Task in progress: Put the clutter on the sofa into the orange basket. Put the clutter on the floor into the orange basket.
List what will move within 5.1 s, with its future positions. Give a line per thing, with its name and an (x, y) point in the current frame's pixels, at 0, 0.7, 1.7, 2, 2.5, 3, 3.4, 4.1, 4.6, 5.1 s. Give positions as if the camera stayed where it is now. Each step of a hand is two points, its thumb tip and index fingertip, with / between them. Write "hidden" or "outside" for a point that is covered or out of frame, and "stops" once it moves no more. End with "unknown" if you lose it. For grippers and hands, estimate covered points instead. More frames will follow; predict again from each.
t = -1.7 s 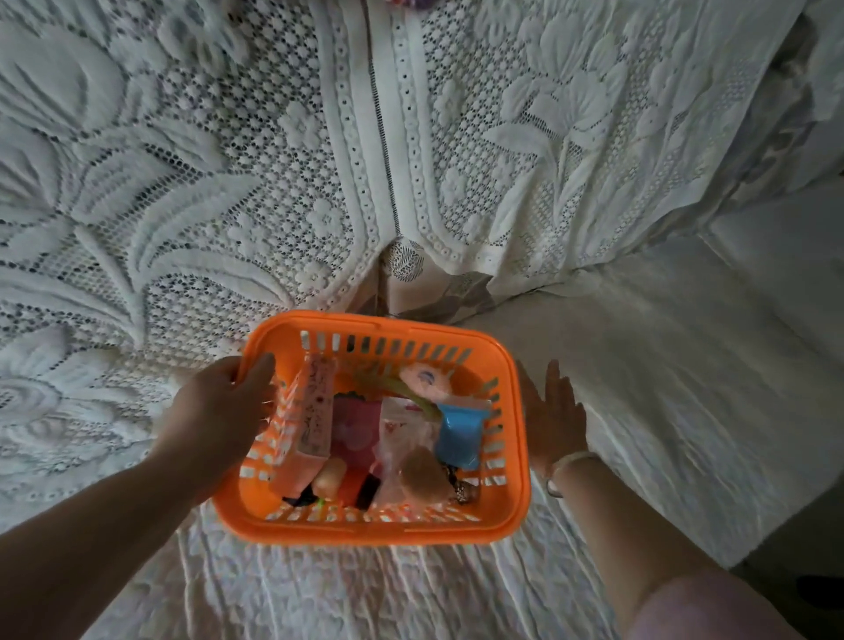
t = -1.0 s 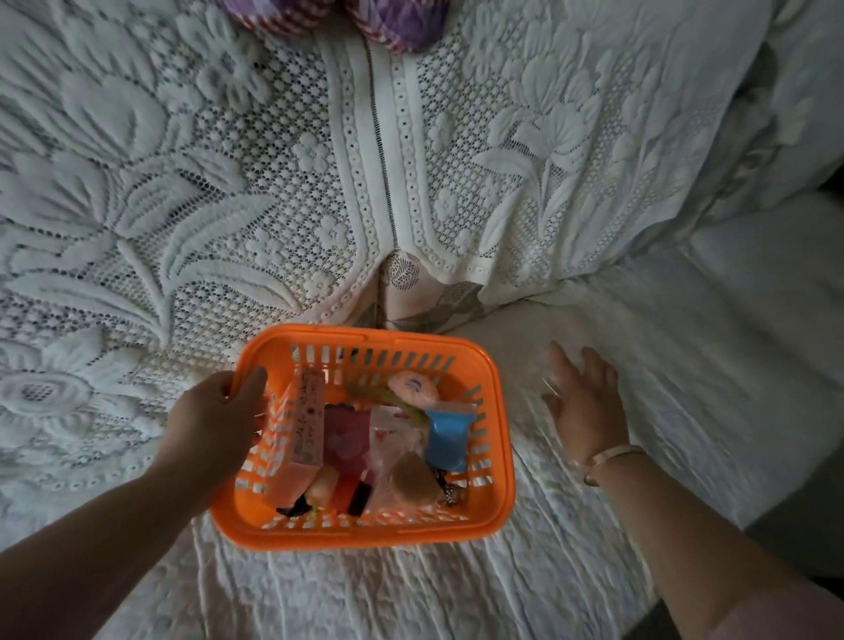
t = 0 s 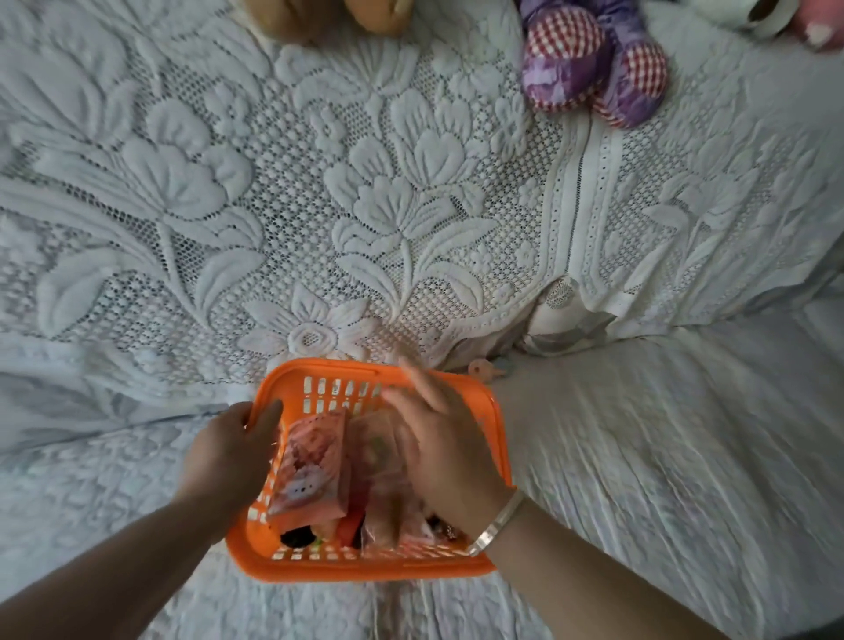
orange plastic basket: (371, 471) (379, 444) (405, 480) (412, 487) (410, 483) (414, 477) (425, 440) hidden hidden hidden
small clear plastic case: (376, 445) (380, 415) (405, 451) (411, 452) (422, 452) (420, 453) (431, 418) hidden hidden hidden
small blue and pink toy: (485, 369) hidden (448, 428) (393, 459) (399, 466) (398, 468) (408, 436) hidden hidden hidden
left hand: (281, 395)/(283, 430) (285, 378)/(293, 401) (316, 407)/(320, 434) (322, 414)/(322, 444) (322, 410)/(299, 397) (320, 447)/(297, 396) (319, 411)/(290, 363) unknown
right hand: (405, 419)/(382, 390) (485, 372)/(498, 360) (432, 459)/(438, 439) (383, 482)/(378, 436) (499, 481)/(533, 424) (500, 480)/(524, 424) (522, 436)/(544, 383) unknown

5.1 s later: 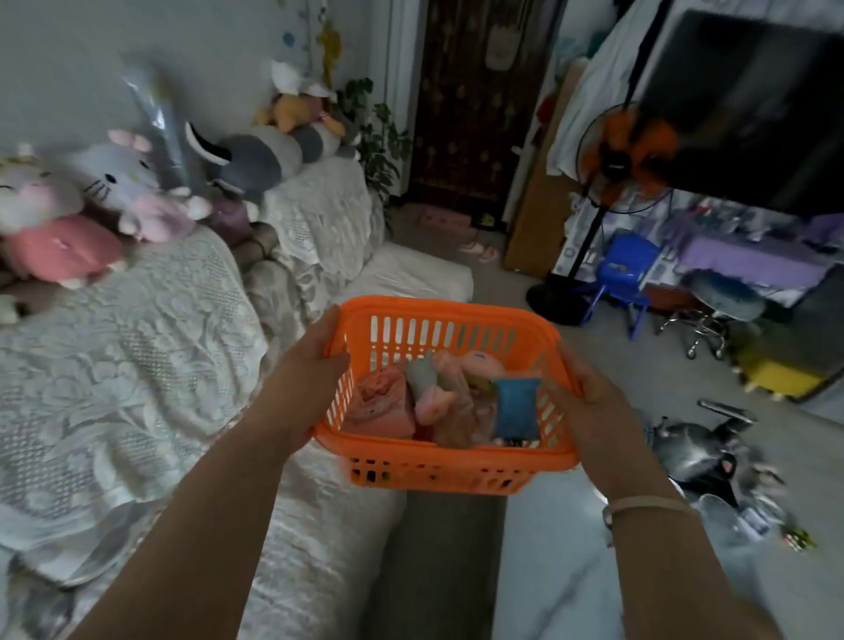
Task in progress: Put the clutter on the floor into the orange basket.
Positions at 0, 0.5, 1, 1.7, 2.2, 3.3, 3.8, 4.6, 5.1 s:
orange plastic basket: (448, 393) (481, 282) (533, 241) (630, 205) (664, 198) (812, 220) outside (801, 347) (749, 398)
small clear plastic case: (451, 376) (483, 267) (534, 230) (632, 198) (667, 193) (817, 217) outside (811, 348) (755, 398)
small blue and pink toy: (427, 389) (464, 276) (520, 236) (619, 201) (655, 195) (804, 218) outside (800, 344) (746, 395)
left hand: (349, 351)/(348, 298) (413, 239)/(416, 201) (486, 209)/(498, 181) (598, 175)/(605, 158) (640, 177)/(651, 164) (801, 205)/(813, 191) outside (795, 334)/(800, 337) (748, 381)/(747, 385)
right hand: (544, 374)/(546, 333) (563, 276)/(559, 242) (594, 243)/(594, 215) (680, 210)/(685, 187) (708, 201)/(712, 189) outside outside (819, 364)/outside (761, 414)/(782, 419)

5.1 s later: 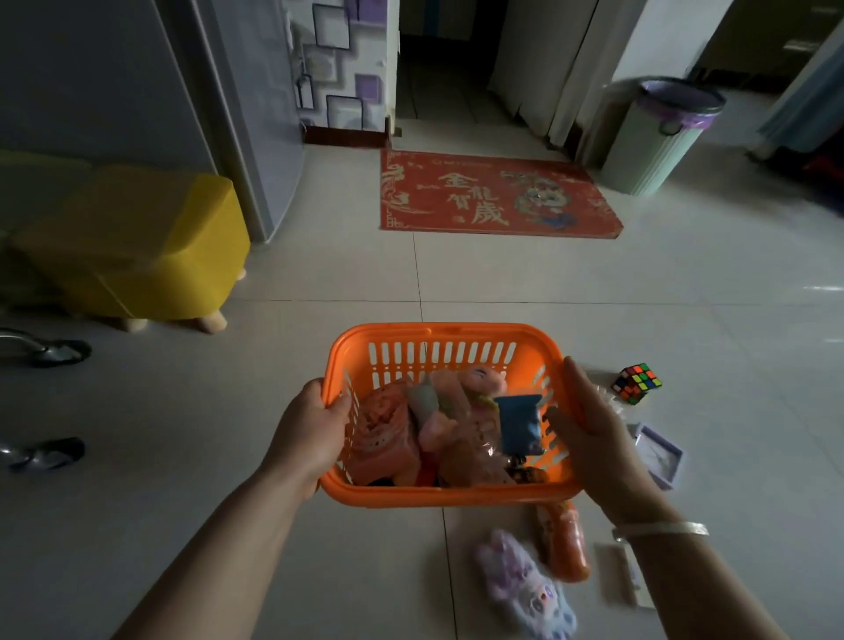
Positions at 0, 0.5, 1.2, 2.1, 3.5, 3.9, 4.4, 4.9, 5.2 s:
orange plastic basket: (451, 414) (425, 445) (401, 442) (435, 497) (382, 456) (393, 465) (424, 468) (475, 463) (484, 468)
small clear plastic case: (448, 395) (428, 428) (407, 425) hidden (389, 438) (402, 448) hidden hidden hidden
small blue and pink toy: (430, 416) (409, 442) (388, 439) hidden (370, 459) (383, 469) hidden hidden hidden
orange bottle-shaped toy: (563, 537) (563, 537) (550, 493) (369, 476) (336, 433) (348, 438) (378, 433) (435, 432) (449, 435)
fluffy purple plush doll: (525, 586) (525, 586) (525, 586) (525, 586) (551, 508) (448, 433) (360, 511) (449, 490) (459, 494)
left hand: (345, 384)/(349, 383) (337, 423)/(343, 436) (319, 425)/(323, 427) (355, 470)/(357, 465) (293, 445)/(301, 455) (305, 447)/(312, 458) (327, 447)/(329, 448) (385, 443)/(386, 449) (399, 443)/(400, 451)
right hand: (551, 412)/(562, 359) (568, 422)/(579, 398) (534, 505)/(564, 455) (382, 458)/(357, 413) (556, 529)/(566, 476) (456, 461)/(455, 402) (345, 536)/(338, 477) (630, 467)/(659, 433) (618, 569)/(658, 527)

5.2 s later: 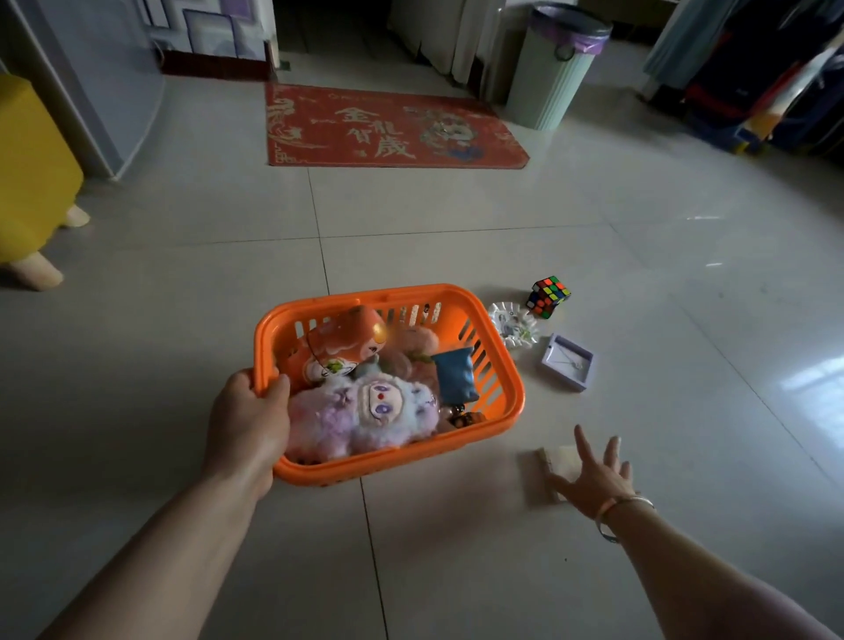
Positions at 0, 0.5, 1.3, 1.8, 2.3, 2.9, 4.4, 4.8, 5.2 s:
orange plastic basket: (388, 383) (390, 382) (389, 379) (436, 358) (446, 336) (439, 342) (435, 316) (447, 310) (445, 317)
orange bottle-shaped toy: (338, 346) (343, 344) (337, 341) (391, 322) (406, 304) (398, 308) (395, 284) (408, 280) (403, 288)
fluffy purple plush doll: (360, 414) (366, 413) (352, 411) (422, 377) (441, 350) (433, 357) (433, 324) (448, 317) (444, 326)
flat beige box: (564, 468) (573, 427) (413, 328) (474, 314) (484, 290) (481, 296) hidden hidden hidden
lavender necklace display frame: (568, 362) (568, 362) (568, 362) (569, 354) (570, 347) (610, 305) (466, 270) (476, 264) (471, 269)
left hand: (280, 367)/(285, 378) (286, 363)/(292, 374) (279, 366)/(281, 373) (343, 343)/(343, 353) (365, 320)/(367, 330) (358, 326)/(359, 337) (360, 303)/(358, 313) (374, 299)/(379, 313) (373, 310)/(363, 318)
right hand: (542, 470)/(576, 424) (550, 447)/(567, 400) (389, 345)/(422, 304) (568, 292)/(594, 260) (532, 352)/(567, 336) (576, 317)/(609, 292) (542, 295)/(557, 264) (531, 302)/(547, 268) (531, 308)/(533, 286)

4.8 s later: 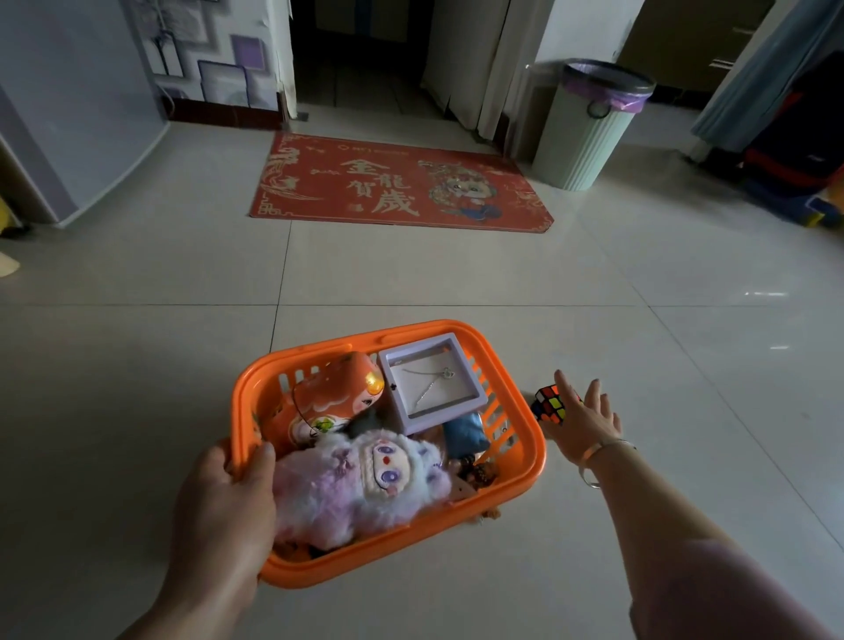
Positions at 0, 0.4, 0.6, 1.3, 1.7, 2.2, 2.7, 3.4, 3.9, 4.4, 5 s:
orange plastic basket: (382, 449) (385, 452) (383, 454) (352, 473) (274, 519) (256, 465) (289, 425) (285, 438) (275, 467) (213, 474) (246, 427)
orange bottle-shaped toy: (330, 399) (328, 404) (326, 405) (301, 421) (206, 458) (191, 417) (233, 382) (232, 391) (217, 416) (143, 424) (174, 381)
fluffy purple plush doll: (359, 486) (359, 491) (358, 492) (336, 512) (234, 567) (230, 508) (269, 461) (267, 475) (257, 508) (185, 518) (208, 458)
lavender necklace display frame: (431, 383) (430, 385) (429, 385) (411, 400) (339, 437) (313, 389) (345, 355) (342, 364) (323, 397) (294, 397) (259, 398)
Rubik's cube: (551, 405) (551, 410) (555, 405) (472, 466) (356, 532) (357, 465) (387, 414) (384, 428) (377, 472) (307, 503) (326, 432)
white ruffled ribbon badge: (506, 444) (506, 444) (506, 444) (506, 444) (506, 444) (506, 444) (506, 444) (530, 422) (359, 362) (219, 390) (291, 360)
left hand: (266, 429)/(271, 451) (268, 443)/(260, 446) (268, 446)/(259, 449) (231, 467)/(240, 473) (112, 509)/(129, 518) (104, 464)/(119, 476) (167, 420)/(172, 436) (168, 437)/(166, 451) (138, 470)/(152, 473) (38, 473)/(60, 470) (89, 408)/(100, 416)
right hand: (532, 415)/(557, 369) (531, 421)/(537, 390) (542, 413)/(545, 385) (446, 505)/(448, 422) (289, 576)/(326, 473) (421, 440)/(466, 375) (472, 428)/(505, 399) (512, 439)/(529, 409) (357, 393)/(377, 321) (216, 381)/(272, 322) (428, 468)/(455, 420)

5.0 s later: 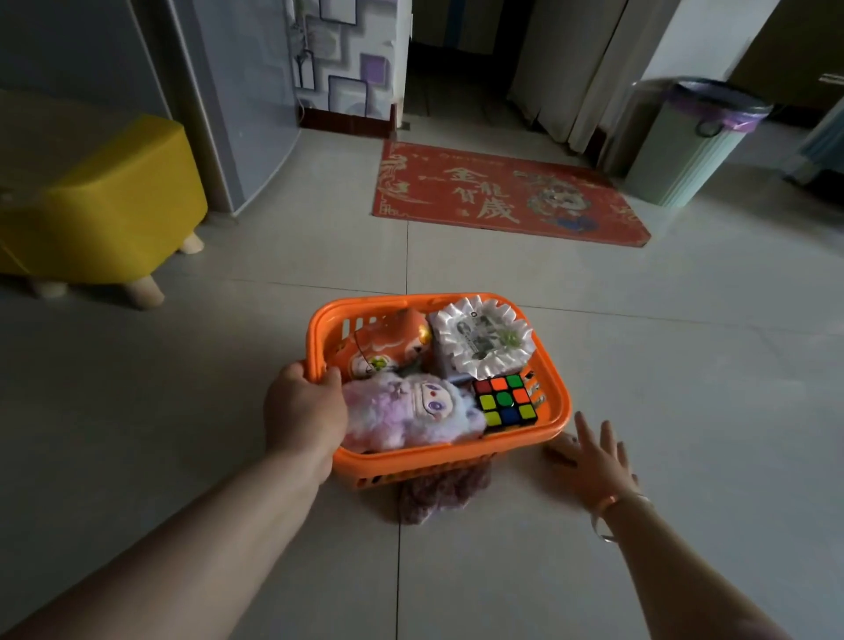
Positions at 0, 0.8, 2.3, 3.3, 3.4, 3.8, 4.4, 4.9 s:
orange plastic basket: (435, 389) (432, 396) (300, 350) (382, 370) (387, 373) (357, 368) (369, 356) (349, 371)
orange bottle-shaped toy: (382, 346) (383, 348) (254, 307) (306, 333) hidden hidden hidden hidden
fluffy purple plush doll: (406, 410) (403, 413) (268, 366) (337, 390) (325, 414) (329, 394) (335, 386) (316, 400)
Rubik's cube: (504, 401) (504, 405) (378, 349) (457, 391) (466, 396) (426, 386) (434, 369) (417, 381)
white ruffled ribbon badge: (483, 338) (486, 344) (325, 280) (423, 300) (399, 302) (382, 302) (402, 295) (384, 309)
fuzzy brown hair clip: (564, 449) (620, 417) (357, 329) (478, 371) (458, 370) (409, 365) (417, 350) (399, 362)
pink chunky knitted piece: (443, 490) (443, 490) (443, 490) (319, 272) (322, 309) (308, 323) (315, 318) (296, 328)
beige crocheted doll: hidden hidden (473, 369) (473, 369) (473, 369) (473, 369) (514, 386) (527, 361)
left hand: (328, 359)/(328, 368) (331, 365)/(331, 373) (192, 342)/(192, 348) (281, 340)/(283, 351) (290, 343)/(292, 358) (256, 362)/(257, 360) (267, 359)/(275, 358) (246, 371)/(252, 365)
right hand: (555, 451)/(579, 412) (641, 448)/(632, 397) (415, 491)/(433, 423) (337, 296)/(352, 237) (292, 342)/(321, 300) (505, 278)/(527, 243) (463, 386)/(497, 363) (543, 385)/(543, 357)

